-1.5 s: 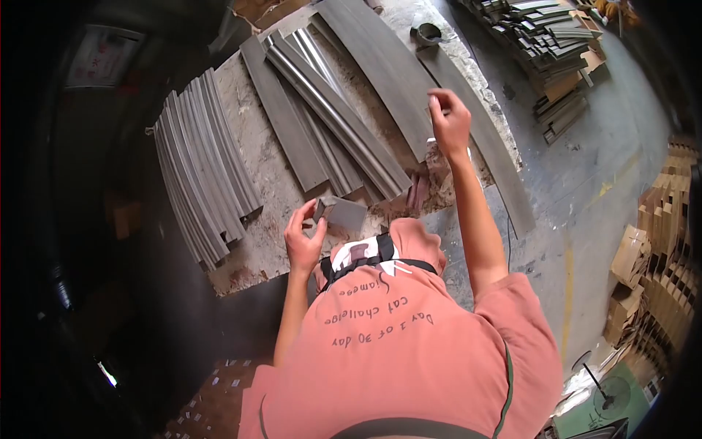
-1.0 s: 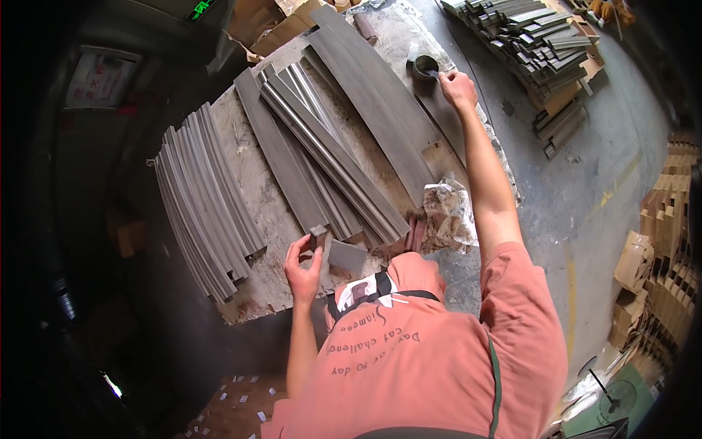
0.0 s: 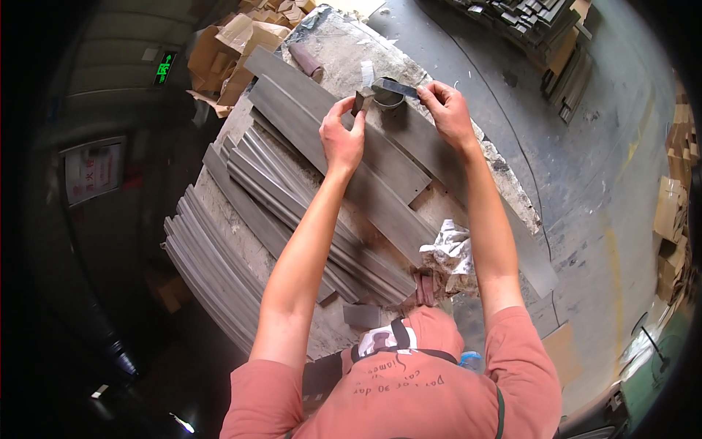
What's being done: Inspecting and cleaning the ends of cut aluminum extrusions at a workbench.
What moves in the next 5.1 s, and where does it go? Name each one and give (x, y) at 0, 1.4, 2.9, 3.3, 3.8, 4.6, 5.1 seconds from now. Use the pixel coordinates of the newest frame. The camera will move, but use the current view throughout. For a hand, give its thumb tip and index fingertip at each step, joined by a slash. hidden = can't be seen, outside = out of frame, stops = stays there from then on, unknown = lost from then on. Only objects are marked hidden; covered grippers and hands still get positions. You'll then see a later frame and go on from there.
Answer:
flat metal blade: (399, 88) (393, 96) (394, 97) (399, 98) stops
right hand: (417, 89)/(422, 102) (418, 98)/(421, 112) (419, 101)/(420, 116) (427, 102)/(429, 119) stops

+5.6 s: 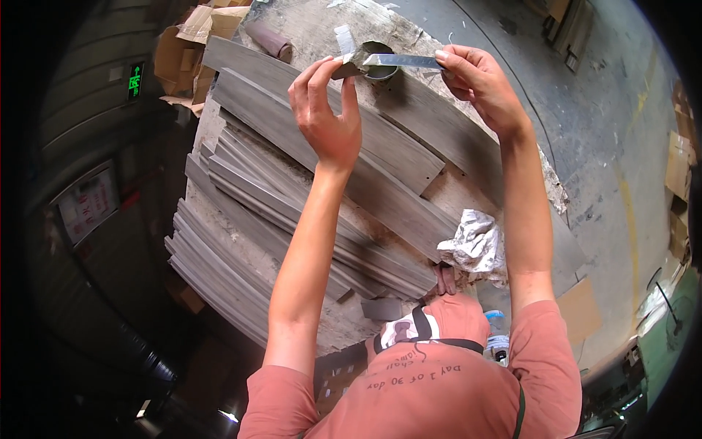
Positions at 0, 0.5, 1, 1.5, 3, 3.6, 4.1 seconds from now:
small gray block: (348, 68) (348, 66) (342, 64) (339, 67) (348, 90) (346, 89) (339, 87)
flat metal blade: (404, 60) (407, 62) (409, 59) (397, 55) (414, 83) (405, 73) (397, 74)
left hand: (349, 77)/(337, 61) (349, 75)/(336, 59) (342, 74)/(329, 58) (343, 79)/(328, 62) (346, 104)/(349, 77) (342, 105)/(347, 78) (336, 102)/(336, 75)

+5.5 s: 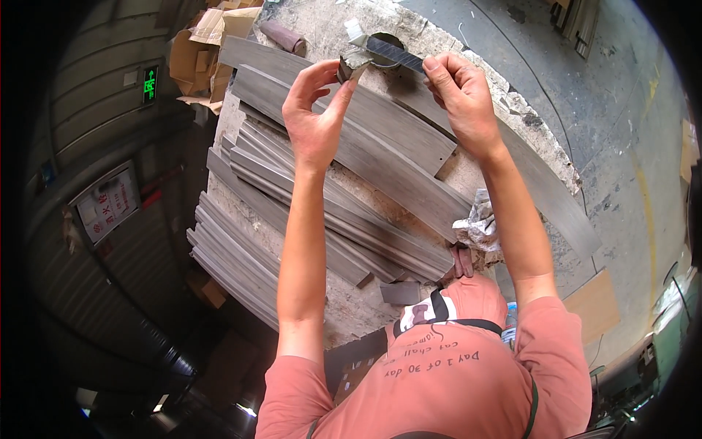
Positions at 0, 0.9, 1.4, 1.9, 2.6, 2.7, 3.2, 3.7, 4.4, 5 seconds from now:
flat metal blade: (395, 55) (387, 71) (389, 65) (389, 64) (395, 63) (393, 64) (385, 66) (387, 66) (399, 64) (394, 70)
right hand: (424, 60)/(425, 85) (416, 75)/(415, 101) (417, 69)/(423, 96) (418, 70)/(427, 95) (424, 67)/(432, 92) (424, 65)/(429, 93) (413, 83)/(412, 95) (413, 81)/(417, 92) (423, 80)/(426, 92) (421, 83)/(427, 98)

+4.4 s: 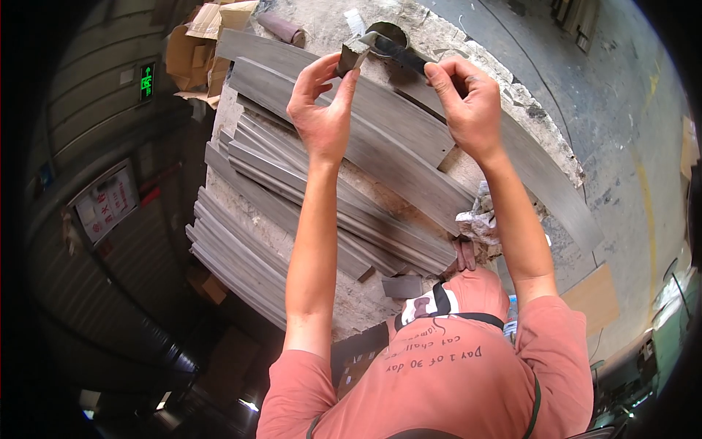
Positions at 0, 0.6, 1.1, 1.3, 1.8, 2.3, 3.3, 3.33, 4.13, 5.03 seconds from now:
small gray block: (346, 60) (348, 61) (346, 63) (348, 62) (347, 64) (348, 66) (359, 70) stops

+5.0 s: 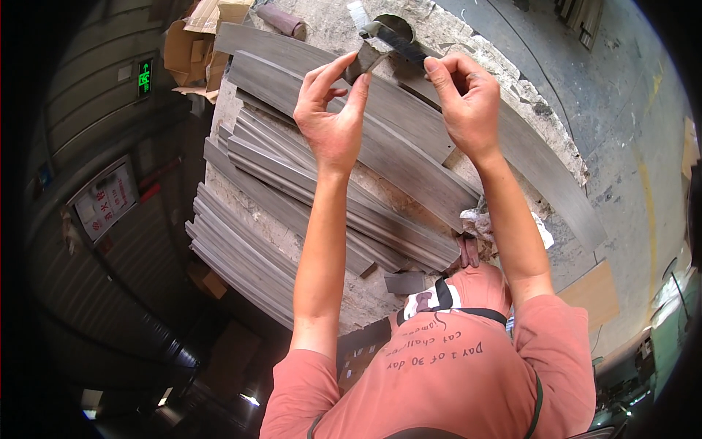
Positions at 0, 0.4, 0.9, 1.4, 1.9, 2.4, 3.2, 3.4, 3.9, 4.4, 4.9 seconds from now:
flat metal blade: (399, 44) (404, 46) (394, 49) (405, 47) (414, 51) (409, 62) (397, 66) (403, 62) (407, 56) (393, 65) (410, 52)
left hand: (367, 78)/(352, 54) (363, 76)/(345, 55) (366, 79)/(349, 57) (363, 79)/(345, 58) stops
right hand: (422, 63)/(425, 80) (426, 66)/(431, 81) (426, 64)/(432, 79) (428, 68)/(434, 83) (443, 72)/(447, 88) (437, 83)/(444, 98) (430, 83)/(438, 96) (433, 80)/(440, 94) (434, 76)/(440, 91) (426, 82)/(433, 96) (434, 70)/(439, 86)

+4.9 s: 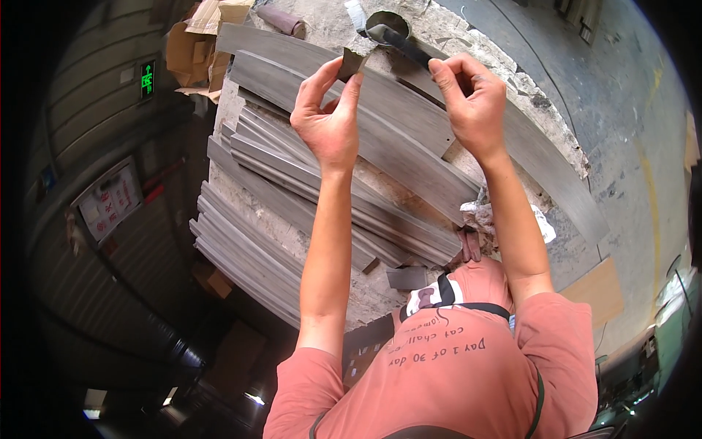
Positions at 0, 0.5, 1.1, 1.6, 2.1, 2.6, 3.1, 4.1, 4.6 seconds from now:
small gray block: (353, 60) (340, 83) (353, 164) (384, 253) (447, 279) (460, 258) (450, 264) (432, 273) (406, 336)
long gray plank: (272, 206) (272, 206) (272, 206) (272, 206) (272, 206) (272, 206) (286, 206) (282, 248) (293, 309)
left hand: (356, 76)/(338, 59) (340, 98)/(331, 85) (338, 184)/(358, 155) (378, 265)/(381, 240) (409, 290)/(420, 276) (432, 265)/(381, 252) (363, 215)/(327, 227) (334, 263)/(331, 257) (321, 316)/(334, 303)
right hand: (428, 63)/(434, 79) (420, 43)/(430, 57) (423, 57)/(440, 70) (404, 261)/(390, 234) (455, 285)/(442, 272) (468, 265)/(461, 248) (452, 271)/(448, 252) (434, 282)/(432, 261) (408, 344)/(403, 327)

